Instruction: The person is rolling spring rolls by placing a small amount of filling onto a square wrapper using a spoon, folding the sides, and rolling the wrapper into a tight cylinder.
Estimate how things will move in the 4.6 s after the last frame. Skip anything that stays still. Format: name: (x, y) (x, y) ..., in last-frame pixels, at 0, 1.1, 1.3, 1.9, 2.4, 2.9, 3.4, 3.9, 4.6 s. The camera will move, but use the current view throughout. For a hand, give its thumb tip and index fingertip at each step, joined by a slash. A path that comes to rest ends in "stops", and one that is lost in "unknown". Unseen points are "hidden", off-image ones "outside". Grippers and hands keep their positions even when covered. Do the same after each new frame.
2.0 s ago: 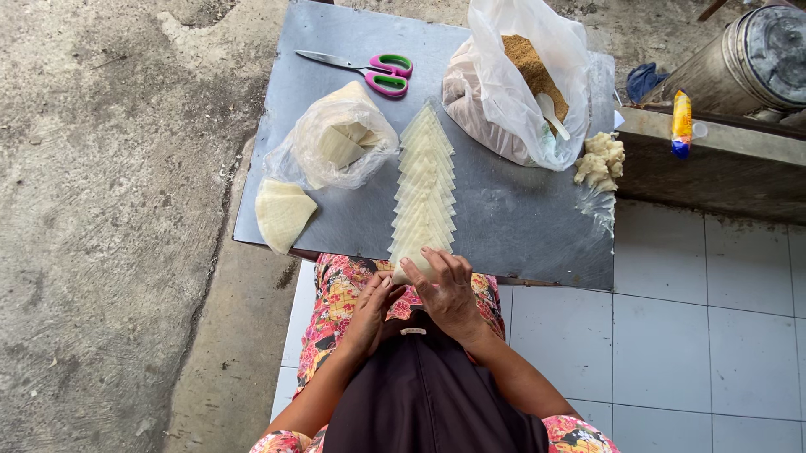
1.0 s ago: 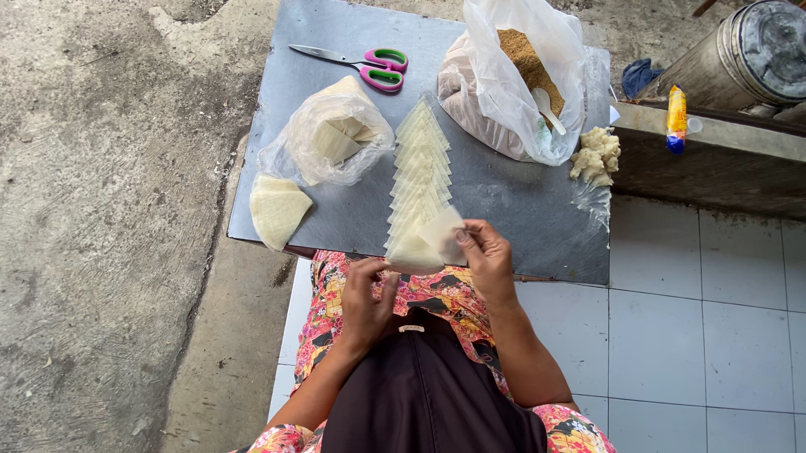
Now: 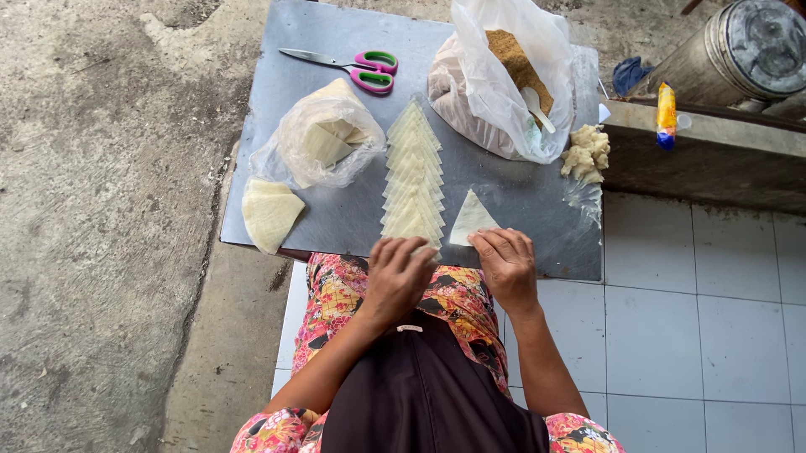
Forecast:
white plastic spoon: (536, 109) (538, 98) (537, 102) (557, 103) (494, 227) (492, 234) (515, 212) (551, 121) (531, 106)
left hand: (436, 264)/(433, 249) (451, 252)/(448, 243) (450, 251)/(447, 243) (448, 251)/(447, 241) (446, 251)/(442, 238) (443, 249)/(441, 238) (441, 246)/(440, 236) (446, 245)/(441, 238) (455, 249)/(454, 239)
right hand: (477, 246)/(472, 236) (550, 112)/(554, 106) (551, 114)/(552, 111) (586, 122)/(581, 120) (524, 228)/(520, 225) (519, 240)/(516, 238) (543, 227)/(545, 223) (541, 131)/(557, 108) (501, 250)/(506, 236)

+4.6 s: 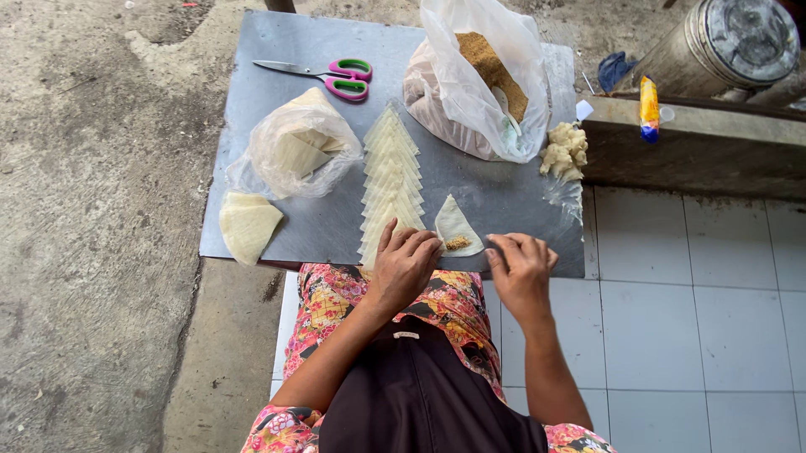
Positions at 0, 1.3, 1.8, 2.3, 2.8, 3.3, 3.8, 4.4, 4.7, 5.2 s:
triangular spring roll wrapper: (456, 232) (454, 221) (452, 220) (453, 222) (453, 218) stops
left hand: (439, 252)/(437, 243) (447, 253)/(445, 242) (439, 246)/(438, 235) (353, 208)/(368, 203) (440, 253)/(443, 235) (438, 253)/(446, 236) (440, 249)/(449, 235) (446, 253)/(447, 240) (450, 246)/(447, 237) (448, 233)/(446, 225)
right hand: (487, 252)/(492, 238) (464, 244)/(467, 236) (454, 249)/(453, 239) (454, 248)/(454, 240) (457, 252)/(454, 241) (465, 247)/(460, 240) (457, 247)/(457, 239) (459, 250)/(458, 239) (458, 249)/(457, 239) (462, 231)/(460, 222)

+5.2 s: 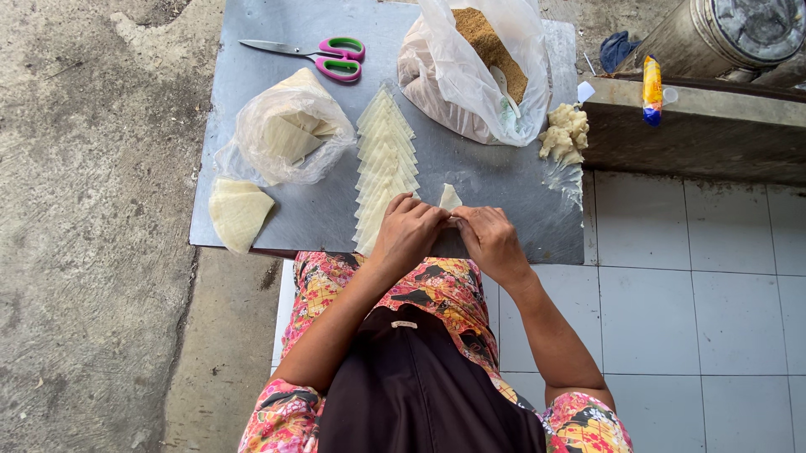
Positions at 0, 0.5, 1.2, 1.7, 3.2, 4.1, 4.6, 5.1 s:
left hand: (444, 224)/(442, 216) (441, 215)/(436, 210) (442, 220)/(440, 216) (443, 216)/(439, 210) (440, 212)/(437, 205) (440, 206)/(438, 197) (438, 215)/(435, 211) (429, 202)/(439, 187)
right hand: (459, 222)/(456, 213) (456, 217)/(458, 210) (456, 223)/(455, 215) (456, 218)/(454, 210) (457, 218)/(457, 201) (455, 202)/(456, 195) (459, 221)/(456, 210) (460, 207)/(452, 179)

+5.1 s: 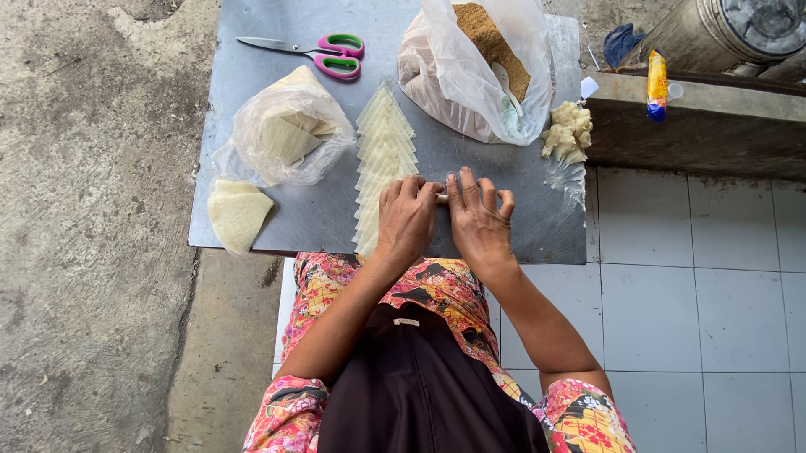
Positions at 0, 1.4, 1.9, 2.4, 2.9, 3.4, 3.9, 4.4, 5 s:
triangular spring roll wrapper: hidden (396, 248) (394, 249) (446, 217) (458, 226) (457, 234) stops
white plastic spoon: (508, 88) (508, 88) (508, 88) (508, 88) (508, 88) (508, 88) (505, 90) (512, 92) (535, 86)
left hand: (429, 202)/(439, 187) (370, 273)/(371, 255) (376, 261)/(380, 248) (380, 262)/(372, 248) (433, 270)/(437, 250) (436, 252)/(437, 240) (437, 253)/(436, 242) (438, 252)/(434, 246) (436, 258)/(440, 248)
right hand: (460, 207)/(452, 178) (412, 283)/(412, 266) (394, 268)/(403, 247) (467, 218)/(465, 215) (460, 250)/(459, 240) (477, 242)/(476, 230) (519, 105)/(525, 98) (530, 104)/(531, 100) (553, 95)/(555, 94)

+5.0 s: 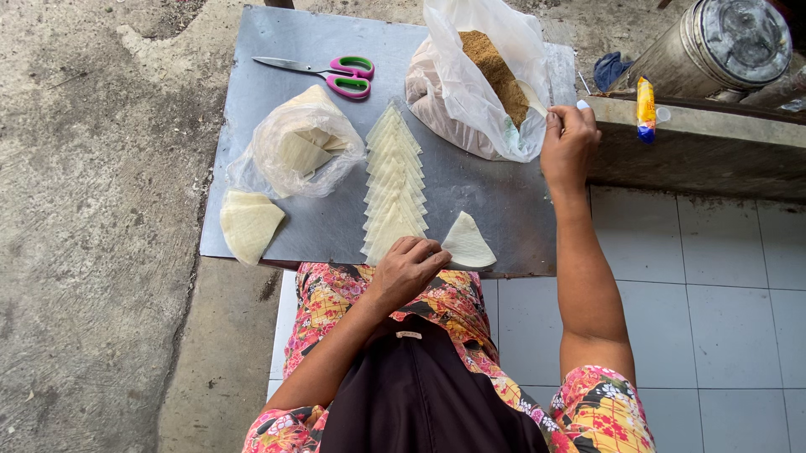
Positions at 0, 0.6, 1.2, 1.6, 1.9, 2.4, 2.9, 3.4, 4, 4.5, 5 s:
white plastic spoon: (536, 104) (531, 140) (484, 249) (479, 249) (505, 215) (517, 111) stops
left hand: (444, 266)/(448, 256) (446, 265)/(448, 251) (444, 265)/(447, 254) (445, 262)/(446, 248) (447, 260)/(446, 241) (446, 259)/(449, 236) (451, 260)/(455, 238) (455, 260)/(449, 248) (459, 261)/(456, 250) (460, 259)/(457, 248) (458, 273)/(458, 251)
right hand: (553, 113)/(554, 112) (557, 159)/(555, 154) (510, 256)/(509, 252) (511, 255)/(504, 257) (529, 232)/(531, 226) (528, 128)/(533, 106) (490, 269)/(495, 257) (489, 266)/(493, 259) (480, 259)/(486, 247) (466, 261)/(472, 250) (469, 276)/(467, 255)

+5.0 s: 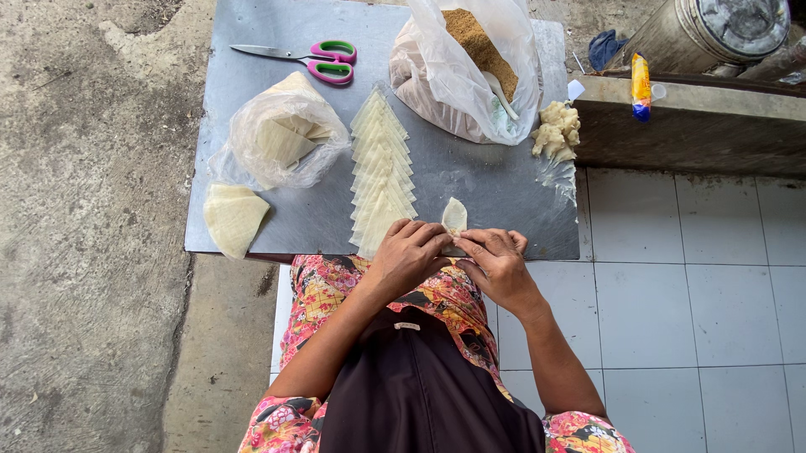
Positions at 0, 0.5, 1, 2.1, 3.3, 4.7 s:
triangular spring roll wrapper: (455, 221) (456, 219) (455, 219) (454, 214) (456, 213) (455, 205)
left hand: (449, 262)/(448, 240) (446, 250)/(446, 238) (451, 248)/(448, 232) (445, 223)/(440, 220) (448, 226)/(444, 219) (451, 215)/(444, 210)
right hand: (461, 265)/(458, 243) (458, 257)/(458, 239) (462, 241)/(461, 232) (459, 226)/(460, 219) (459, 231)/(459, 221) (462, 215)/(462, 207)

